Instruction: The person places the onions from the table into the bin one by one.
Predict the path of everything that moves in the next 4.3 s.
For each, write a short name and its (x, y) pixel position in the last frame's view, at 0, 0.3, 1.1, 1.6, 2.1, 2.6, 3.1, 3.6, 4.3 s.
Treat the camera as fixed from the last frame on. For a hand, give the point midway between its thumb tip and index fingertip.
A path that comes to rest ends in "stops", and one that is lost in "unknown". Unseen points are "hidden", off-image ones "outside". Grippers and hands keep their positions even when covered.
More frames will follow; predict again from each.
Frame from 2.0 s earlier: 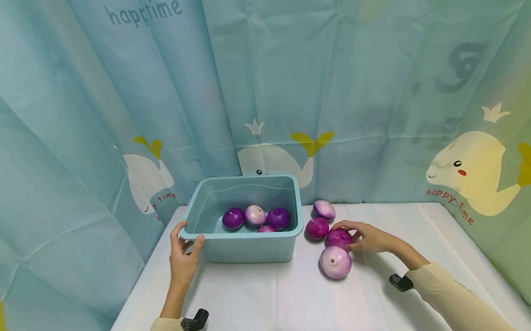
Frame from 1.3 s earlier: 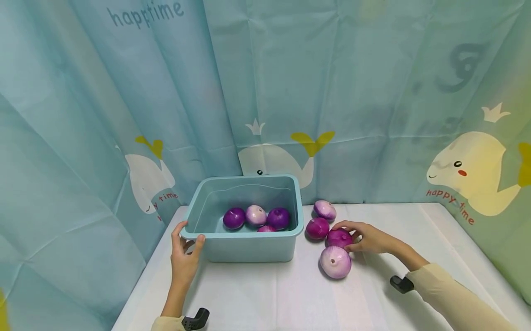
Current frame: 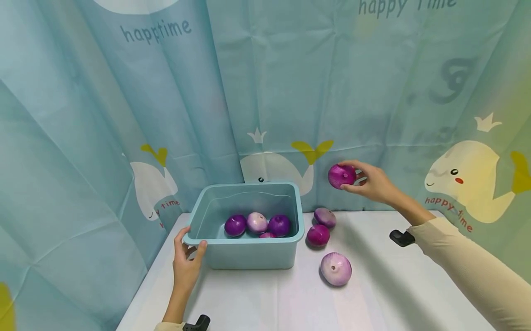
magenta onion: (342, 176) (339, 174) (287, 174) (253, 185) (246, 194) (234, 233) stops
right hand: (341, 178) (338, 174) (286, 174) (251, 184) (243, 196) (240, 193) (250, 189) (288, 189) (320, 203)

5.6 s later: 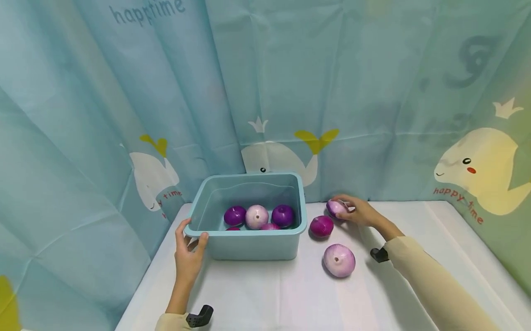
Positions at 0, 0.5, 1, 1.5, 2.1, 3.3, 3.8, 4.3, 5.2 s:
small pale purple onion: (337, 208) (337, 208) (337, 209) (337, 212) (343, 193) (319, 168) (273, 171) (251, 190) (249, 228)
right hand: (336, 209) (335, 209) (336, 209) (336, 211) (341, 195) (317, 171) (270, 174) (247, 194) (244, 195)

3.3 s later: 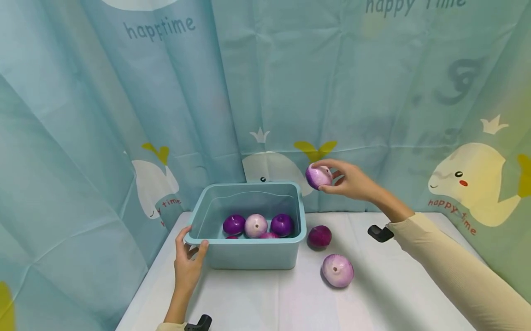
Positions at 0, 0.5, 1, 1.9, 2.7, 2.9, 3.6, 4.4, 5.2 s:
small pale purple onion: (319, 177) (274, 178) (251, 198) (248, 236) stops
right hand: (316, 179) (271, 181) (247, 201) (245, 202) (275, 204) (287, 207) (325, 222) (334, 264) (335, 267)

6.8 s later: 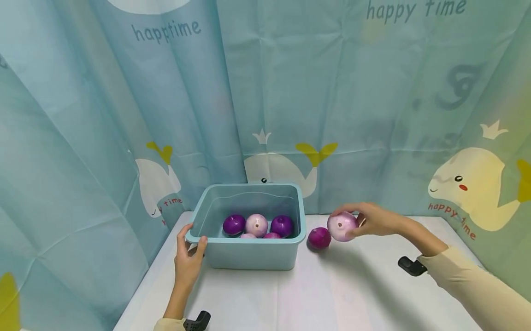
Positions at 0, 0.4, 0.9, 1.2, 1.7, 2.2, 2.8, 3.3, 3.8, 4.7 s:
large pale purple onion: (342, 225) (347, 188) (348, 176) (343, 176) (301, 181) (267, 190) (256, 195) (266, 222) stops
right hand: (340, 228) (346, 190) (349, 176) (343, 176) (300, 181) (265, 190) (253, 196) (249, 199) (256, 193) (316, 191)

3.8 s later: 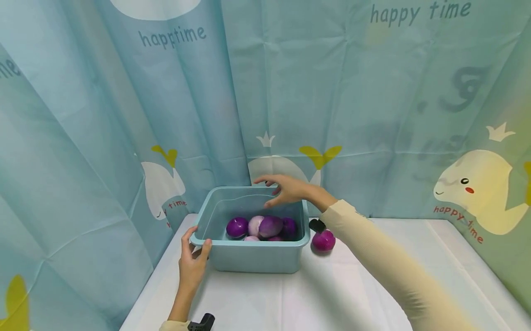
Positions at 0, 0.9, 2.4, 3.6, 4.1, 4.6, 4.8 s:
magenta onion: (324, 241) (324, 241) (323, 242) (324, 242) (330, 230) (335, 204) (336, 194)
right hand: (260, 195) (320, 194) (321, 241) (322, 243) (329, 232) (334, 207) (335, 197)

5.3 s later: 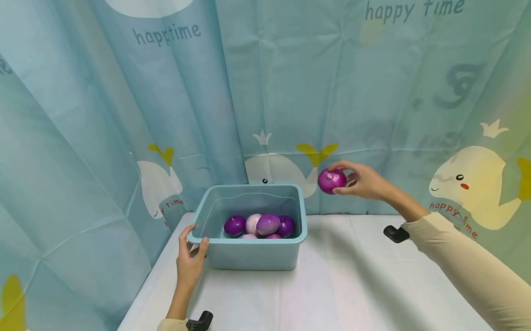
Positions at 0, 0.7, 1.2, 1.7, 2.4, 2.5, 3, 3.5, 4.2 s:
magenta onion: (332, 181) (304, 177) (265, 183) (247, 189) (245, 194) (245, 194) (231, 227) stops
right hand: (331, 183) (305, 178) (269, 182) (251, 190) (247, 199) (247, 199) (245, 195) (251, 193) (313, 196)

